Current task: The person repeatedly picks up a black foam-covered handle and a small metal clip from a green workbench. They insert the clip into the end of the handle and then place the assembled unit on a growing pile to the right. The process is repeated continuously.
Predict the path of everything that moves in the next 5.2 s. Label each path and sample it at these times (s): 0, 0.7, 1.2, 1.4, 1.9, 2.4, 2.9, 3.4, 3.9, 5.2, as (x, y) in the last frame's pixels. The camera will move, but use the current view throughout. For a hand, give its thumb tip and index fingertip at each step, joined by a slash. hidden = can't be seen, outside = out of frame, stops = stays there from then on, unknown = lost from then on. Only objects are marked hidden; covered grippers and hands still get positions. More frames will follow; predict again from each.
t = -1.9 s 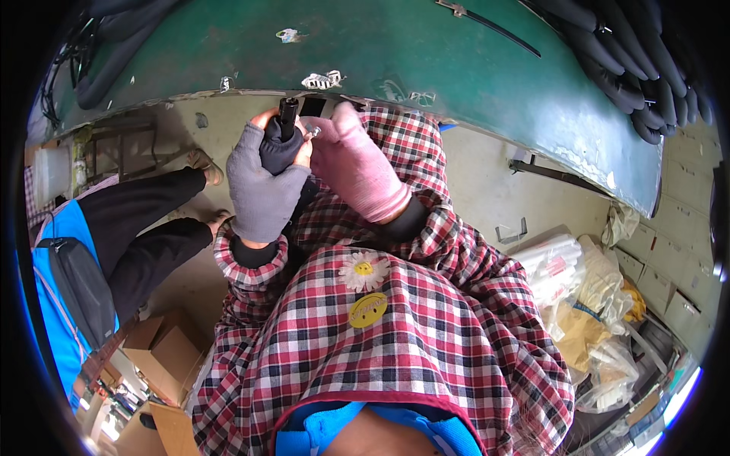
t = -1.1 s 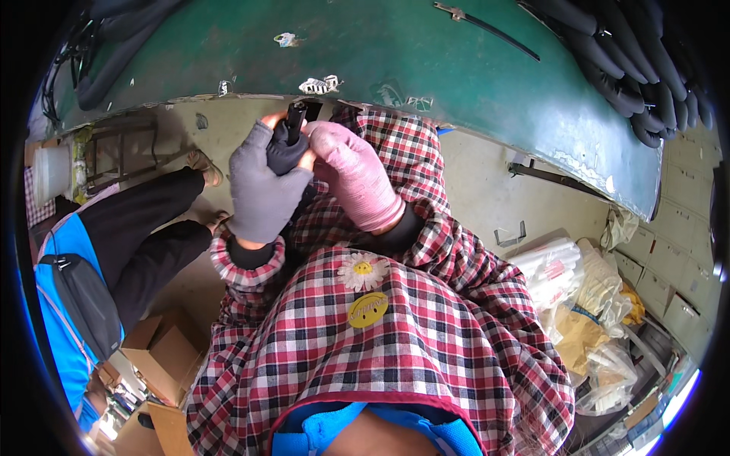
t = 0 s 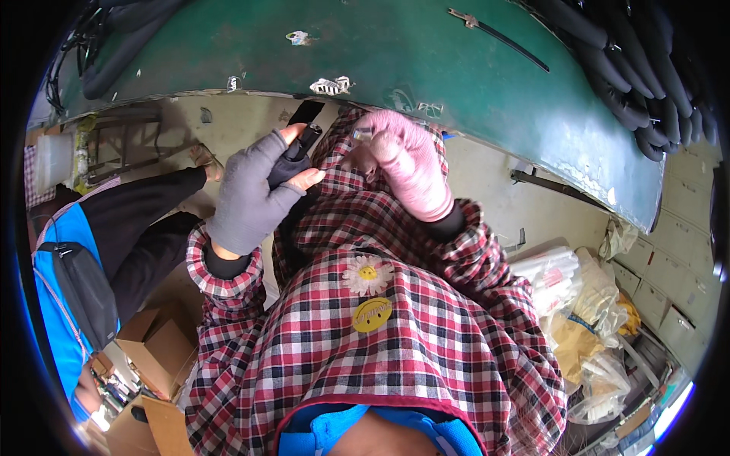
black foam-covered handle: (290, 165) (255, 170) (315, 229) (311, 222) (309, 217) (314, 214) (335, 174) (325, 170) (324, 156) (285, 148)
small metal clip: (363, 133) (355, 210) (359, 228) (335, 217) (334, 215) (333, 195) hidden hidden hidden (368, 152)
left hand: (316, 174)/(300, 129) (334, 230)/(331, 207) (327, 229)/(326, 197) (328, 226)/(323, 193) (325, 221)/(323, 194) (331, 210)/(325, 189) (346, 177)/(343, 152) (345, 165)/(331, 140) (341, 150)/(327, 132) (361, 170)/(353, 147)
right hand: (380, 142)/(356, 138) (367, 215)/(355, 214) (361, 232)/(345, 239) (336, 215)/(327, 225) (331, 212)/(329, 223) (335, 197)/(326, 221) (357, 148)/(340, 148) (362, 151)/(334, 150) (357, 142)/(337, 144) (388, 136)/(358, 137)

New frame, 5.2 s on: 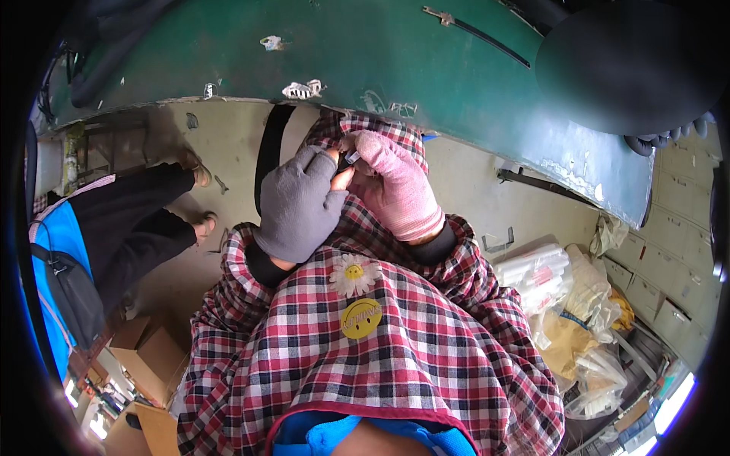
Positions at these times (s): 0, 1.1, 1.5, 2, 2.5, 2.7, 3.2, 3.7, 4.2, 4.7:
black foam-covered handle: (270, 154) (274, 165) (296, 140) (287, 151) (295, 157) (288, 166) (298, 168) (300, 169) (310, 176) (315, 183)
thin black-handled metal tool: (479, 33) (479, 33) (479, 33) (479, 33) (479, 33) (475, 44) (464, 102) (394, 117) (390, 124) (381, 133)
small metal clip: (351, 156) (339, 173) (335, 179) (301, 107) (328, 107) (326, 110) (340, 116) (346, 123) (353, 134) (363, 137)
left hand: (345, 174)/(337, 152) (336, 210)/(330, 185) (330, 193)/(323, 173) (310, 162)/(293, 129) (307, 167)/(289, 115) (300, 179)/(295, 127) (311, 172)/(300, 134) (309, 176)/(305, 132) (318, 183)/(316, 137) (318, 191)/(319, 142)
right hand: (371, 140)/(341, 141) (357, 184)/(334, 180) (384, 136)/(362, 125) (271, 220)/(262, 194) (471, 108)/(474, 86) (480, 54)/(481, 43) (475, 120)/(482, 108) (403, 121)/(403, 115) (393, 125)/(398, 118) (374, 134)/(396, 123)

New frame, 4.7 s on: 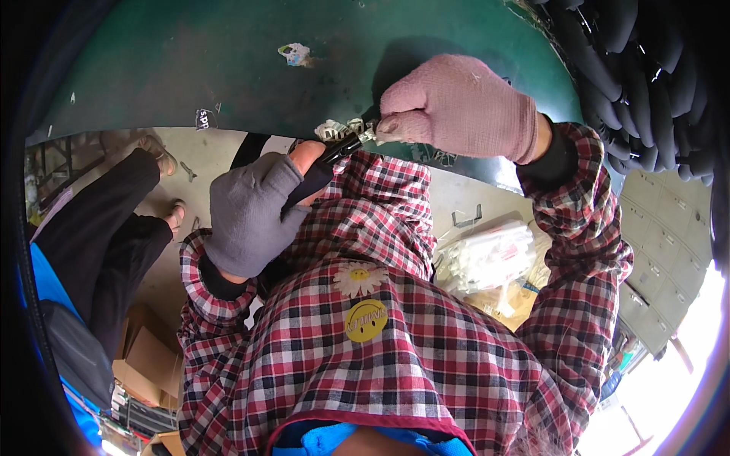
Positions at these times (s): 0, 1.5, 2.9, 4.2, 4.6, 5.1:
black foam-covered handle: (311, 182) hidden (235, 60) (256, 156) hidden hidden
black foam-covered handle: hidden hidden (226, 41) (260, 150) (263, 137) (282, 173)
thin black-handled metal tool: (381, 129) (500, 39) stops

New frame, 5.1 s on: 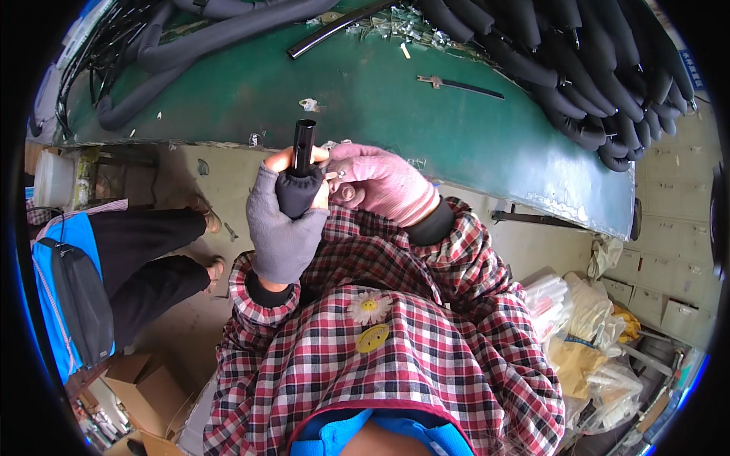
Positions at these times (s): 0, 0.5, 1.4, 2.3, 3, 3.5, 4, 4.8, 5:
black foam-covered handle: (298, 190) (293, 188) (332, 214) (330, 183) (299, 200) (296, 190) (303, 188) (302, 193) (297, 197)
thin black-handled metal tool: (461, 85) (461, 85) (461, 85) (461, 85) (449, 153) (397, 137) (352, 142) (341, 141) (348, 140)
small metal clip: (336, 174) (319, 180) (357, 162) (346, 149) (310, 185) (322, 182) (334, 179) hidden hidden
left hand: (325, 187)/(310, 154) (317, 185)/(298, 160) (346, 210)/(332, 182) (345, 192)/(333, 154) (311, 215)/(299, 172) (304, 206)/(309, 161) (323, 221)/(321, 164) (318, 213)/(321, 161) (301, 213)/(307, 165)
right hand: (339, 168)/(323, 162) (326, 178)/(302, 171) (372, 155)/(347, 160) (429, 110)/(424, 93) (457, 167)/(462, 153) (416, 153)/(403, 143) (364, 154)/(362, 151) (345, 166)/(352, 157) (366, 149)/(372, 141)

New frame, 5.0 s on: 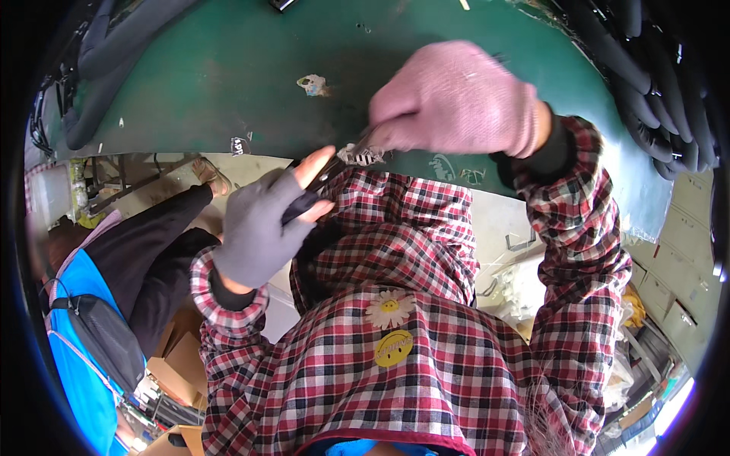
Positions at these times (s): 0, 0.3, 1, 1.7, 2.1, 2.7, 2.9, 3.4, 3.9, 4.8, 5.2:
black foam-covered handle: (301, 205) (224, 266) (333, 181) (296, 216) (302, 193) (291, 198) (298, 194) (318, 195) (320, 204) (371, 202) (364, 196)
thin black-handled metal tool: (367, 137) (511, 71) stops
small metal clip: hidden hidden hidden hidden (469, 3) (341, 182) (337, 177) (349, 188) (376, 181) (388, 170) (382, 151)
left hand: (310, 202)/(314, 146) (140, 338)/(121, 271) (360, 194)/(336, 151) (333, 224)/(312, 188) (335, 197)/(317, 166) (331, 203)/(309, 166) (332, 195)/(317, 166) (347, 197)/(323, 162) (355, 207)/(330, 168) (385, 195)/(370, 156) (377, 192)/(362, 154)
right hand: (392, 125)/(400, 113) (441, 165)/(441, 125) (326, 237)/(321, 182) (445, 15)/(444, 6) (473, 12)/(470, 3) (357, 195)/(350, 183) (345, 194)/(340, 184) (360, 180)/(322, 172) (387, 189)/(371, 167) (414, 156)/(369, 141) (397, 162)/(375, 153)

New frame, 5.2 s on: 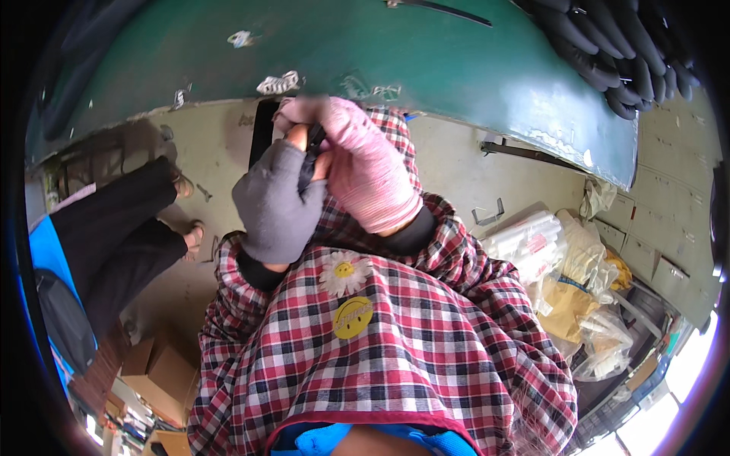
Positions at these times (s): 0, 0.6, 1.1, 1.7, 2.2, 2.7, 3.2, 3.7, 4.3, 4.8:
black foam-covered handle: (308, 162) (289, 129) (276, 137) (292, 148) (307, 154) (305, 150) (272, 146) (174, 312) hidden hidden
thin black-handled metal tool: (439, 8) (424, 15) (414, 44) (352, 89) (353, 95) (340, 102) (382, 58) (440, 4) stops
small metal clip: (319, 110) (310, 86) (303, 92) (315, 107) (324, 122) (331, 117) hidden hidden hidden hidden
left hand: (322, 157)/(302, 119) (310, 130)/(300, 81) (300, 136)/(285, 94) (309, 153)/(296, 105) (309, 166)/(303, 114) (313, 160)/(307, 112) (282, 141)/(281, 101) unknown
right hand: (332, 115)/(310, 110) (434, 19)/(426, 4) (425, 49)/(416, 38) (368, 95)/(360, 85) (360, 100)/(363, 96) (346, 104)/(362, 101) (381, 62)/(394, 62) (268, 248)/(223, 196) unknown

